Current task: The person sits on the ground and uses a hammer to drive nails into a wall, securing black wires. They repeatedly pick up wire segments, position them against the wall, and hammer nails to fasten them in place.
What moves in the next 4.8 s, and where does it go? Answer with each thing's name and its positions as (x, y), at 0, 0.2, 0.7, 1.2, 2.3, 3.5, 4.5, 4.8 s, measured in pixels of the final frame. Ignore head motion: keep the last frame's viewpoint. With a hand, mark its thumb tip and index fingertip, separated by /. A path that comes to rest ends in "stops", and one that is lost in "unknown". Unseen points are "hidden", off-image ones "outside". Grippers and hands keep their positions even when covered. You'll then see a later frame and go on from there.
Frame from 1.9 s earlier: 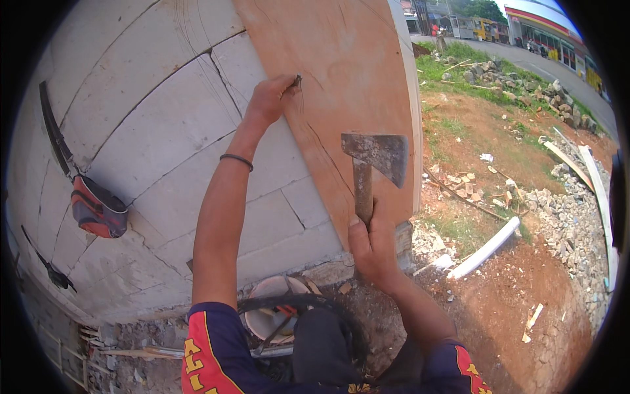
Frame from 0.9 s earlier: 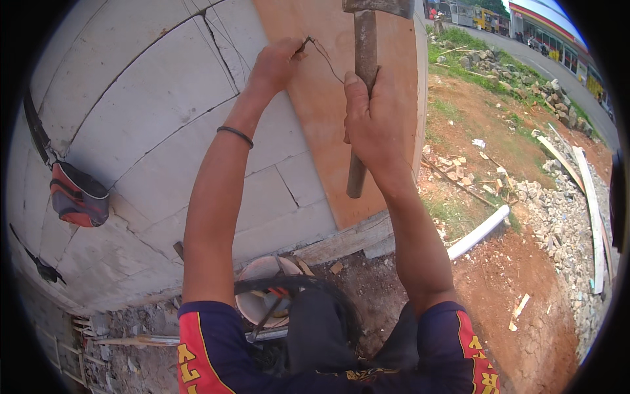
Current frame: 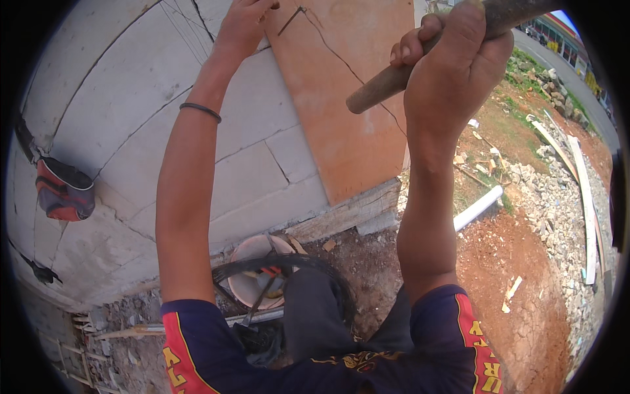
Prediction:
hatchet with wooden handle: (482, 22) (336, 51) (391, 46) (440, 20) (390, 95) (468, 259) (439, 247) (415, 237)
nail with black wire tied on: hidden hidden hidden hidden hidden hidden (344, 133) (324, 127)
left hand: (271, 13)/(275, 6) (251, 12)/(260, 7) (246, 3)/outside outside (350, 244)/(351, 237) (350, 337)/(348, 339) (337, 138)/(338, 130) (316, 132)/(319, 124)
right hand: (419, 7)/(410, 26) (333, 31)/(345, 49) (368, 45)/(375, 60) (402, 18)/(392, 36) (375, 105)/(378, 115) (457, 270)/(451, 272) (420, 260)/(423, 260) (398, 254)/(403, 254)

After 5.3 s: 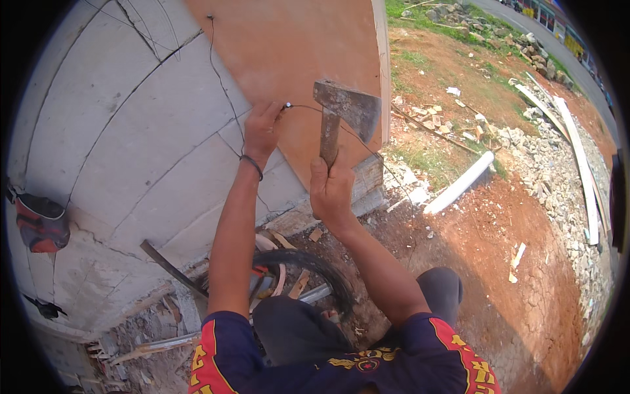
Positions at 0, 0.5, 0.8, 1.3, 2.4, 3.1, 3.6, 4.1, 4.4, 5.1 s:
hatchet with wooden handle: (330, 138) (309, 128) (392, 123) (301, 140) (417, 140) (348, 153) (377, 289) (368, 295) stops
nail with black wire tied on: (285, 106) (287, 104) (286, 104) (276, 116) stops
left hand: (281, 113)/(281, 106) (280, 110)/(281, 104) (280, 112)/(279, 106) (302, 191)/(289, 174) (325, 224)/(307, 203) (335, 283)/(341, 272) (317, 389)/outside (284, 261)/(281, 260) (300, 267)/(298, 265) (257, 259)/(267, 248)
right hand: (312, 156)/(319, 158) (321, 136)/(330, 139) (347, 136)/(343, 140) (332, 134)/(333, 138) (373, 141)/(362, 144) (345, 170)/(351, 173) (374, 291)/(381, 292) (302, 246)/(303, 242) (301, 253)/(302, 249) (296, 262)/(295, 266)

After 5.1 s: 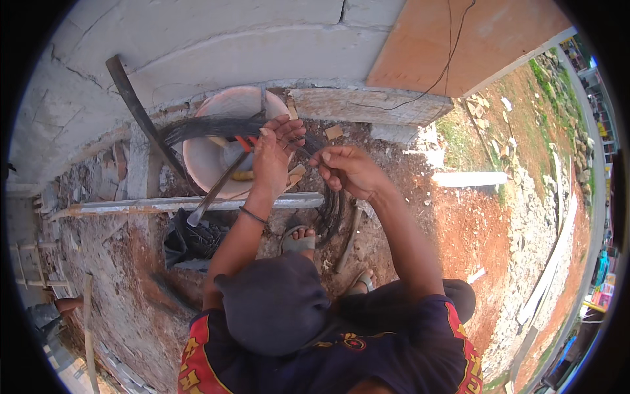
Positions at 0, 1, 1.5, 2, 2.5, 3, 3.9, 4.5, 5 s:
length of thin black wire strands: (311, 158) (312, 133) (358, 106) (420, 124) (508, 159) (503, 185) (494, 164) (496, 171) (478, 175)
left hand: (270, 128)/(287, 119) (304, 155)/(301, 137) (292, 141)/(283, 119) (375, 18)/(406, 25) (506, 169)/(502, 182) (483, 198)/(483, 197) (485, 169)/(484, 168) (484, 167)/(481, 167) (467, 170)/(463, 175)
right hand: (323, 157)/(316, 162) (320, 134)/(323, 133) (456, 128)/(447, 132) (478, 213)/(474, 208) (514, 192)/(513, 176) (531, 175)/(523, 176) (509, 169)/(505, 173) (512, 179)/(518, 182) (490, 196)/(499, 186)

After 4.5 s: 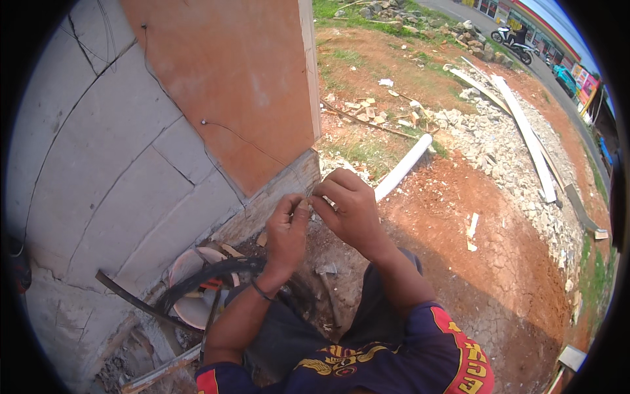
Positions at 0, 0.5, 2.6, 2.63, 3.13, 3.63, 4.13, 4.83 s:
length of thin black wire strands: (309, 200) (304, 213) (344, 225) (349, 227) (370, 232) (378, 234) (387, 218) (414, 238)
left hand: (305, 204)/(308, 204) (299, 216)/(305, 218) (337, 229)/(342, 232) (342, 230)/(346, 232) (356, 236)/(356, 240) (356, 244)/(357, 250) (370, 227)/(370, 219) (387, 265)/(376, 267)
right hand: (316, 196)/(322, 192) (319, 218)/(316, 208) (375, 209)/(379, 207) (372, 215)/(375, 213) (417, 228)/(419, 222) (432, 223)/(434, 218) (433, 228)/(433, 226) (466, 197)/(464, 192)

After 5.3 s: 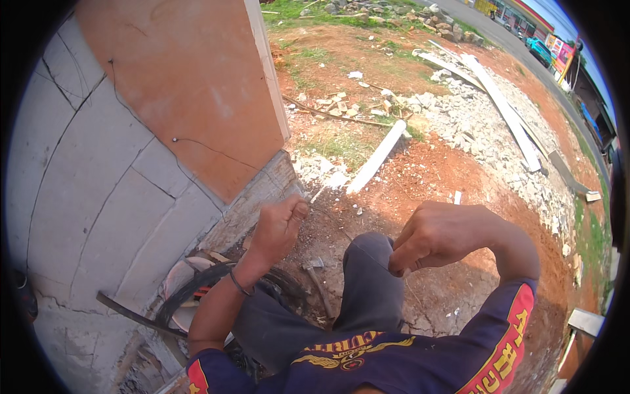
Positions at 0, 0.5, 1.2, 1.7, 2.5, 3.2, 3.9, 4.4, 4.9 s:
length of thin black wire strands: (340, 229) (380, 224) (388, 179) (356, 227) (277, 251) (278, 176) (359, 178) (435, 183) (293, 244)
long steel nail: hidden hidden hidden hidden hidden hidden hidden (177, 315) (263, 246)
left hand: (319, 213)/(310, 218) (345, 246)/(338, 241) (295, 232)/(290, 232) (217, 245)/(209, 243) (136, 244)/(128, 250) (146, 265)/(126, 258) (238, 372)/(236, 373) (164, 328)/(178, 319) (253, 255)/(261, 241)
right hand: (407, 247)/(404, 244) (415, 190)/(411, 186) (505, 135)/(504, 137) (489, 205)/(485, 209) (445, 227)/(440, 230) (494, 163)/(499, 170) (512, 175)/(503, 165) (474, 143)/(470, 149) (300, 240)/(298, 233)

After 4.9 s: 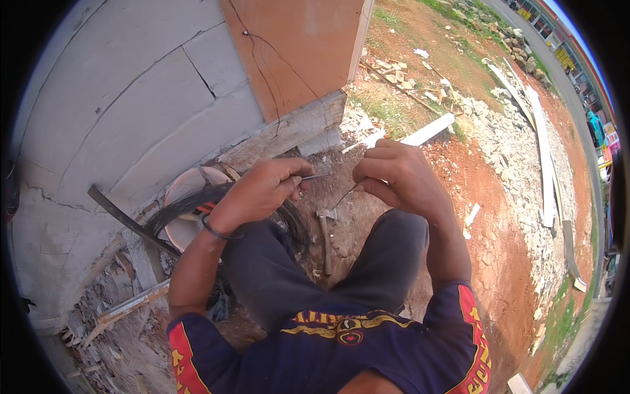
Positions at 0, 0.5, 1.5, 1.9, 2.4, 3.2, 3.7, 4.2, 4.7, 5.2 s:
length of thin black wire strands: (354, 187) (342, 190) (414, 178) (345, 192) (360, 194) (423, 183) (431, 176) (370, 196) (364, 191) (354, 200)
long steel nail: (313, 177) (330, 184) (334, 191) (319, 170) (322, 164) (324, 172) (322, 223) (332, 217) (325, 184) (325, 189)
left hand: (298, 183)/(312, 170) (320, 194)/(326, 184) (326, 204)/(325, 192) (333, 176)/(316, 186) (327, 163)/(325, 163) (334, 161)/(336, 171) (347, 189)/(345, 192) (339, 227)/(346, 219) (322, 177)/(336, 162) (340, 152)/(340, 130)
right hand: (364, 186)/(365, 177) (351, 189)/(347, 185) (345, 190)/(346, 183) (330, 186)/(328, 177) (343, 195)/(342, 184) (353, 189)/(351, 181) (361, 192)/(362, 201) (352, 198)/(357, 191) (340, 185)/(348, 182) (332, 204)/(346, 202)

